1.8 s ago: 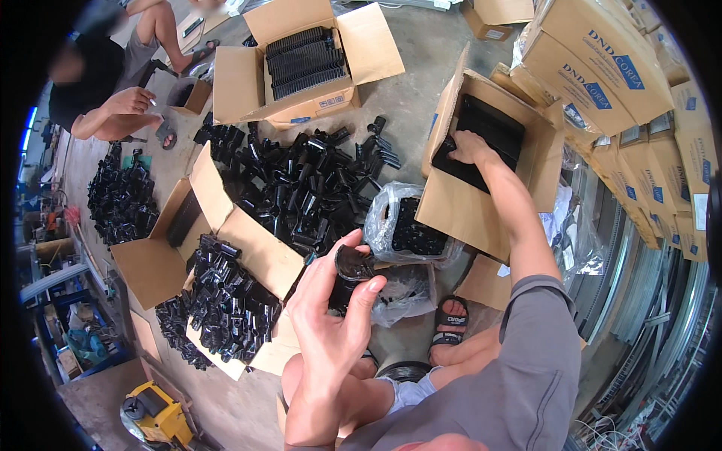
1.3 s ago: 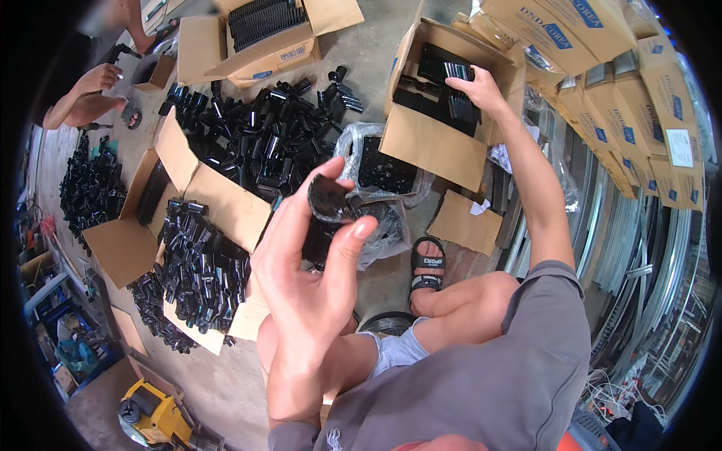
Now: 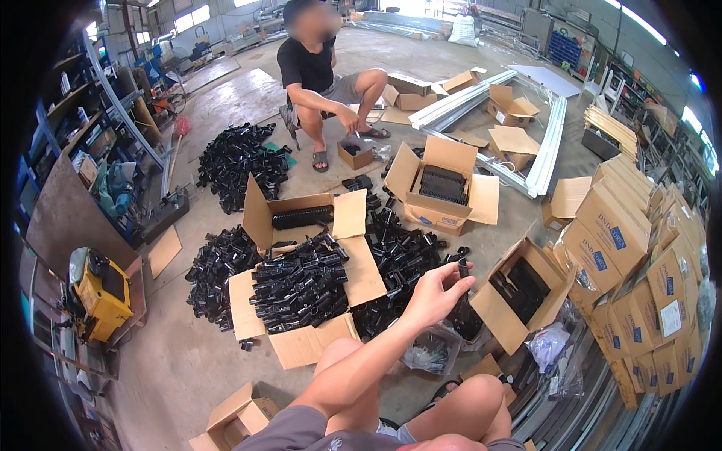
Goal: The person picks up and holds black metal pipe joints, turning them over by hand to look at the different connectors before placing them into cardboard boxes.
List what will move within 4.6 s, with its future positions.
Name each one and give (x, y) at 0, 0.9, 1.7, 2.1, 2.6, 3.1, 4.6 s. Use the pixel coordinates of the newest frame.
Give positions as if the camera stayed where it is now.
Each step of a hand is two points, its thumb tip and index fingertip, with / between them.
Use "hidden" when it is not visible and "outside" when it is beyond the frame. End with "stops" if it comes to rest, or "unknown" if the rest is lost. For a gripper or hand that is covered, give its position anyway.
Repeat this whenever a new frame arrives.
black metal pipe joint: (463, 269) (474, 271) (485, 295) (497, 303) (500, 312) (509, 316) (492, 272)
left hand: (470, 281)/(470, 268) (485, 281)/(485, 269) (484, 310)/(487, 292) (493, 319)/(498, 298) (501, 326)/(506, 303) (509, 333)/(512, 311) (489, 283)/(489, 264)
right hand: (498, 375)/(504, 383) (544, 333)/(537, 337) (491, 301)/(500, 284) (495, 314)/(508, 291) (502, 320)/(512, 302) (511, 317)/(519, 306) (429, 359)/(431, 355)

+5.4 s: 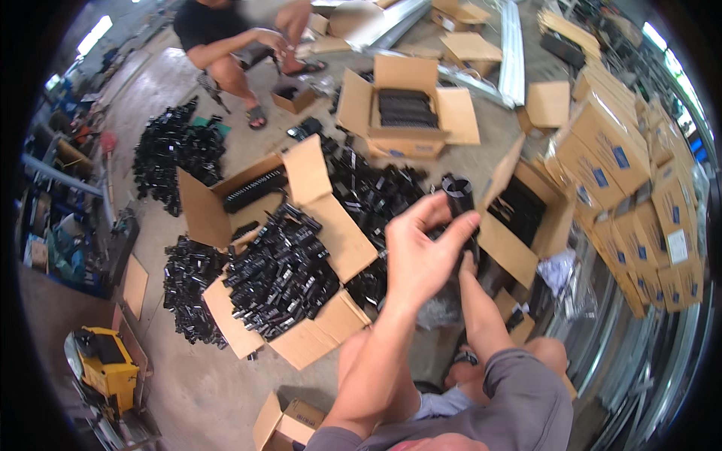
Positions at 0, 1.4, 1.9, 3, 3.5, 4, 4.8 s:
black metal pipe joint: (458, 203) (502, 221) (520, 242) (527, 250) (528, 251) (525, 252) (514, 258)
left hand: (468, 218)/(457, 209) (512, 242)/(504, 215) (525, 262)/(517, 230) (534, 276)/(535, 248) (535, 275)/(534, 247) (533, 273)/(528, 244) (508, 272)/(509, 238)
right hand: (452, 255)/(461, 253) (527, 222)/(528, 217) (535, 252)/(535, 247) (541, 267)/(547, 260) (540, 265)/(545, 258) (536, 268)/(537, 260) (514, 258)/(516, 249)

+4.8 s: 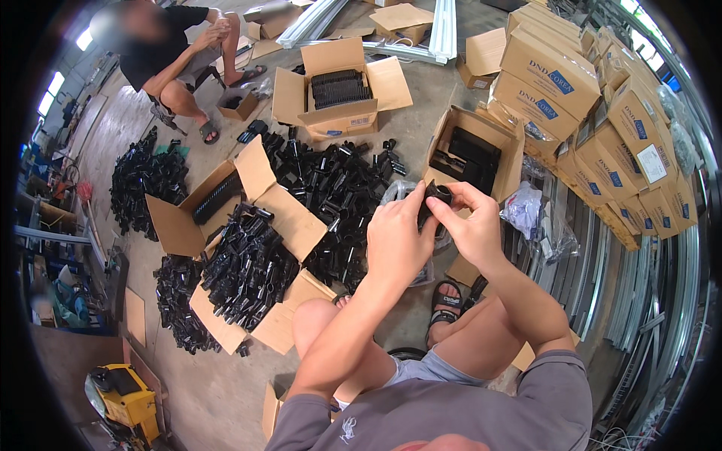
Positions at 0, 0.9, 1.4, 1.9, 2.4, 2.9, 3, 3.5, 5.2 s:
black metal pipe joint: (434, 201) (406, 204) (331, 172) (342, 176) (346, 192) (376, 178) (398, 178) (416, 189) (411, 178)
left hand: (431, 216)/(422, 182) (393, 180)/(411, 184) (311, 162)/(333, 163) (324, 163)/(344, 168) (328, 165)/(344, 159) (364, 171)/(366, 159) (385, 173)/(383, 161) (410, 184)/(402, 166) (410, 190)/(400, 166)
right hand: (433, 201)/(437, 192) (433, 162)/(426, 164) (401, 266)/(399, 265) (389, 263)/(390, 263) (393, 266)/(395, 265) (431, 175)/(421, 169) (451, 174)/(440, 162) (436, 191)/(437, 175) (428, 194)/(432, 186)

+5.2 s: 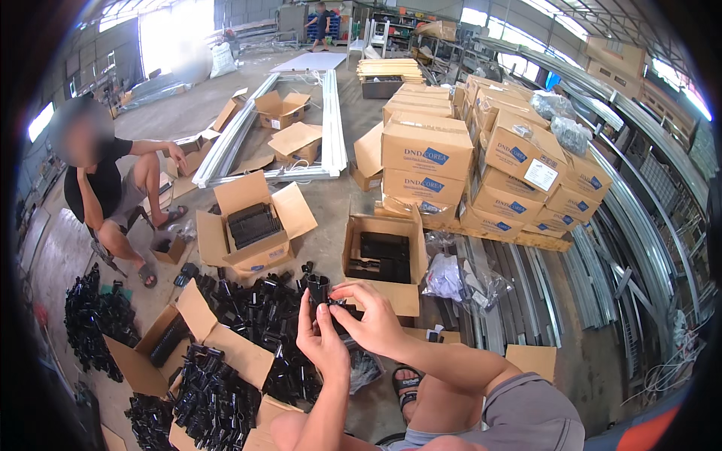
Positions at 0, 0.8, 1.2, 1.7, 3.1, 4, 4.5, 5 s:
black metal pipe joint: (320, 297) (323, 298) (331, 298) (319, 305) (341, 292) (284, 299) stops
left hand: (323, 306)/(310, 289) (325, 306)/(311, 288) (325, 303)/(312, 287) (301, 298)/(311, 288) (356, 317)/(354, 302) (289, 325)/(275, 306) stops
right hand: (337, 305)/(339, 297) (336, 305)/(338, 293) (347, 292)/(346, 286) (345, 304)/(335, 293) (366, 279)/(365, 269) (358, 365)/(359, 364) (351, 318)/(352, 315) (344, 318)/(347, 315)

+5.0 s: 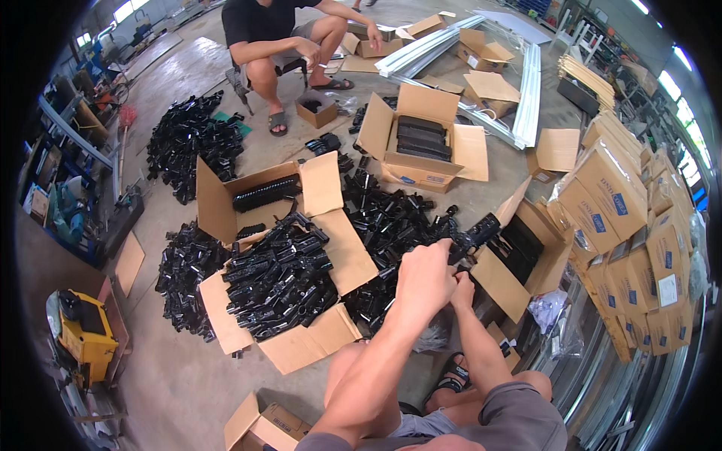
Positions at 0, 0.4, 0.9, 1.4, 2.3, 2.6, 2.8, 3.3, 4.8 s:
black metal pipe joint: (465, 241) (472, 245) (477, 268) (478, 275) (458, 221) (458, 225) (460, 228) (456, 234) (507, 259)
left hand: (449, 269)/(448, 244) (454, 271)/(452, 247) (466, 283)/(469, 262) (468, 291)/(468, 270) (458, 246)/(469, 239) (461, 246)/(470, 242) (461, 247)/(468, 244) (462, 252)/(468, 250) (510, 284)/(510, 270)
right hand: (454, 278)/(458, 277) (505, 269)/(509, 264) (483, 285)/(480, 274) (483, 290)/(485, 282) (409, 331)/(411, 324) (413, 333)/(414, 328) (411, 333)/(414, 328) (445, 315)/(445, 309) (518, 277)/(519, 270)

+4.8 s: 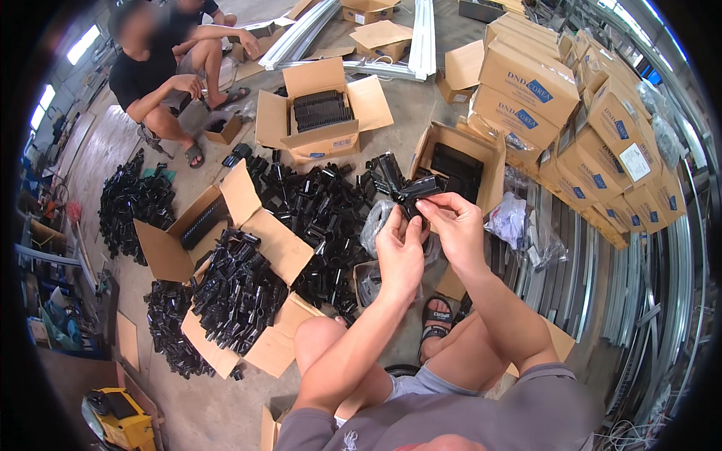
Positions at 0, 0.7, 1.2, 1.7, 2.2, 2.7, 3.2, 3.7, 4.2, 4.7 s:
black metal pipe joint: (405, 192) (410, 193) (416, 191) (412, 193) (405, 195) (408, 196) (407, 198) (393, 200) (393, 230) hidden
left hand: (418, 216)/(416, 202) (421, 217)/(420, 203) (424, 220)/(424, 203) (422, 219)/(422, 202) (418, 220)/(419, 205) (416, 218)/(421, 204) (412, 225)/(422, 208) (400, 226)/(403, 208) (400, 239)/(407, 241) (393, 209)/(399, 217)
right hand: (423, 205)/(423, 198) (427, 208)/(431, 201) (428, 213)/(432, 205) (429, 211)/(431, 204) (423, 211)/(426, 206) (433, 212)/(440, 204) (458, 198)/(449, 201) (452, 203)/(444, 201) (456, 201)/(449, 199) (443, 209)/(435, 207)

